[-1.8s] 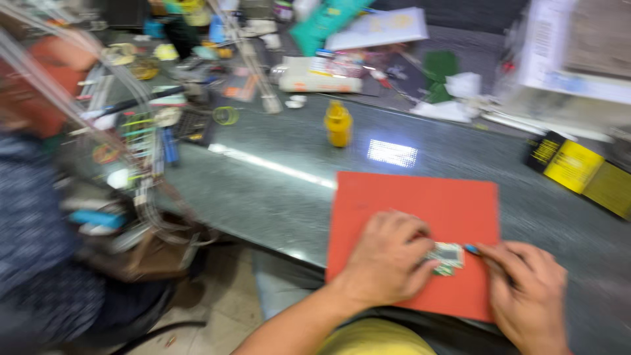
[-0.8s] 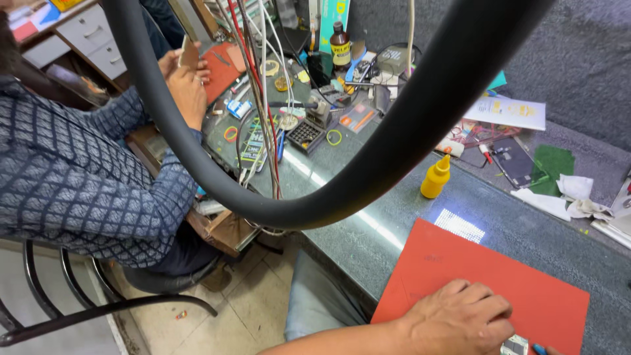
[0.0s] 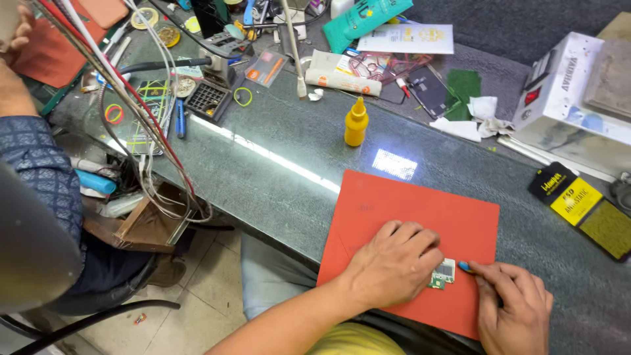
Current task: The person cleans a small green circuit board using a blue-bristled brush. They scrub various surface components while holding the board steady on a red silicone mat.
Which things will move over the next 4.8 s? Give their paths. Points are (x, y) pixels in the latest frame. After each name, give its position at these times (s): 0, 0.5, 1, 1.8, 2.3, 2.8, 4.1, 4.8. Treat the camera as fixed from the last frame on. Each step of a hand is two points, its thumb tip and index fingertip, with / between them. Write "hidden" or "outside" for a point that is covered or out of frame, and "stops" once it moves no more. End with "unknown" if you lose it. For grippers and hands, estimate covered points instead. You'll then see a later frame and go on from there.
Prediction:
blue-bristled brush: (467, 267) (454, 275) (468, 262) (455, 261) (445, 250) (456, 255) (467, 249) (468, 257)
small green circuit board: (443, 273) (450, 255) (450, 257) (444, 254) (432, 256) (441, 256) (439, 258) (437, 267)
left hand: (429, 273)/(431, 260) (432, 274)/(428, 235) (429, 278)/(428, 240) (425, 273)/(424, 237) (421, 273)/(419, 236) (418, 272)/(417, 239) (426, 278)/(413, 246) (426, 293)/(413, 249)
right hand: (480, 276)/(477, 263) (468, 291)/(452, 271) (481, 277)/(464, 258) (466, 273)/(450, 259) (447, 264)/(432, 253) (461, 272)/(448, 257) (451, 240)/(447, 235) (469, 251)/(466, 240)

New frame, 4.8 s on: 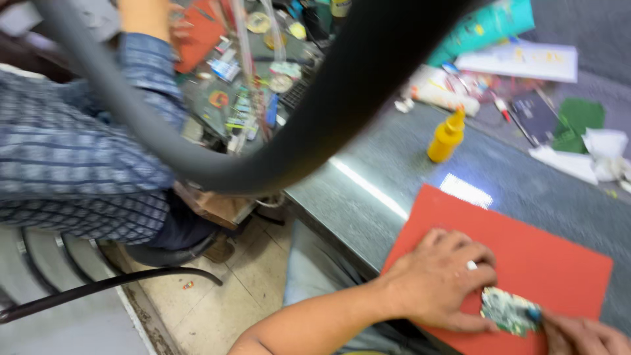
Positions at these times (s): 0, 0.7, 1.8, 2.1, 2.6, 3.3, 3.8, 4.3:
blue-bristled brush: (538, 316) (547, 321) (557, 323) (553, 322) (546, 308) (558, 333) (558, 321) (555, 329)
small green circuit board: (509, 311) (521, 304) (535, 313) (538, 313) (529, 310) (538, 314) (532, 314) (532, 313)
left hand: (489, 332)/(484, 284) (501, 320)/(496, 275) (513, 328)/(513, 285) (516, 327)/(516, 286) (510, 325)/(510, 287) (514, 326)/(516, 287) (511, 327)/(512, 288) (509, 326)/(511, 287)
right hand: (541, 310)/(540, 297) (562, 346)/(543, 317) outside/(552, 324) (543, 348)/(549, 322) (541, 341)/(548, 315) (551, 352)/(555, 327) outside/(562, 322) (576, 352)/(562, 323)

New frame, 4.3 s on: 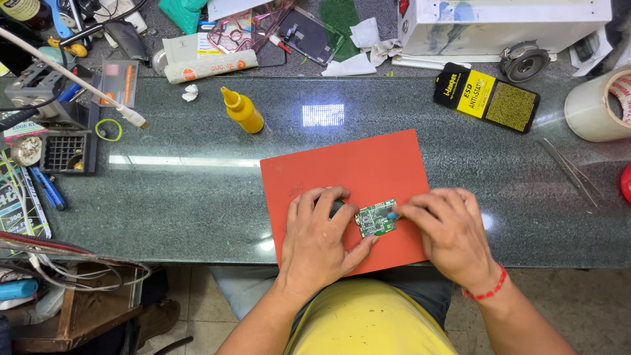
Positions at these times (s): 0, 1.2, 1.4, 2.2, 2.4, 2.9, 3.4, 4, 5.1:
blue-bristled brush: (398, 214) (385, 214) (395, 210) (402, 208) (404, 200) (397, 204) (398, 204) (386, 202) (380, 222)
right hand: (417, 219)/(398, 207) (393, 224)/(374, 212) (398, 219)/(380, 212) (407, 227)/(387, 226) (405, 220)/(386, 216) (399, 219)/(377, 210) (402, 221)/(377, 212) (397, 214)/(373, 205) (394, 223)/(372, 219)

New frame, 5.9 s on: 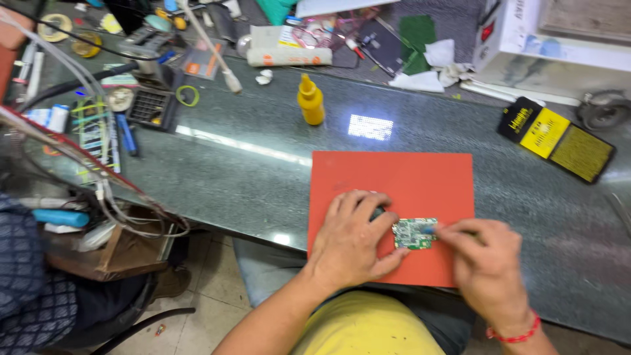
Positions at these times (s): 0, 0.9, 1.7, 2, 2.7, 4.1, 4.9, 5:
blue-bristled brush: (446, 233) (439, 240) (452, 230) (448, 237) (455, 238) (430, 248) (412, 235) (433, 224)
right hand: (456, 248)/(435, 233) (454, 248)/(435, 235) (456, 241)/(436, 228) (458, 243)/(439, 232) (456, 246)/(440, 232) (451, 253)/(428, 242) (424, 241)/(408, 233) (431, 237)/(415, 228)

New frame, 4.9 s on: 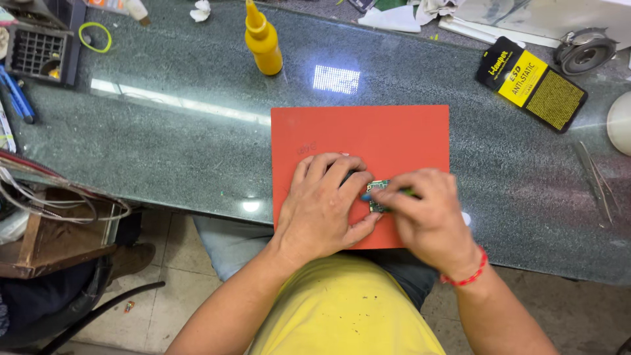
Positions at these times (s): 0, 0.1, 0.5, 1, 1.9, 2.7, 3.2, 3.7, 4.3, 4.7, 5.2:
blue-bristled brush: (386, 194) (408, 181) (400, 205) (404, 203) (393, 189) (394, 183) (414, 174) (410, 186) (409, 202) (415, 192) (416, 191)
right hand: (399, 200)/(382, 193) (406, 195)/(390, 187) (415, 207)/(397, 201) (411, 212)/(394, 204) (415, 199)/(402, 191) (398, 200)/(377, 192) (418, 188)/(400, 180) (419, 200)/(400, 195) (417, 212)/(399, 205) (422, 195)/(407, 187) (423, 194)/(408, 182)

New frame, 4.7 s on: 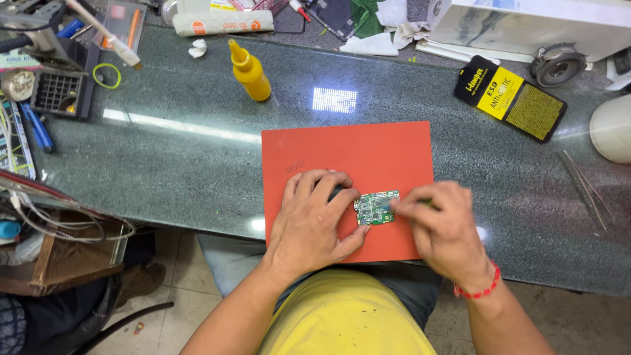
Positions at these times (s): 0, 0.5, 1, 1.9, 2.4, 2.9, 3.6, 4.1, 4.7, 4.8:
blue-bristled brush: (406, 203) (407, 203) (396, 199) (404, 204) (412, 208) (394, 207) (400, 205) (389, 215) (410, 199) (408, 203)
left hand: (363, 230)/(355, 197) (363, 229)/(354, 195) (363, 229)/(355, 194) (368, 229)/(358, 193) (370, 230)/(363, 192) (376, 231)/(364, 193) (375, 230)/(365, 191) (372, 229)/(366, 190) (369, 235)/(359, 200) (365, 230)/(360, 199)
right hand: (414, 207)/(398, 198) (414, 205)/(399, 194) (406, 209)/(389, 198) (412, 209)/(394, 206) (424, 214)/(406, 210) (411, 211)/(390, 203) (406, 213)/(387, 205) (403, 217)/(384, 210) (413, 210)/(395, 202) (423, 215)/(405, 200)

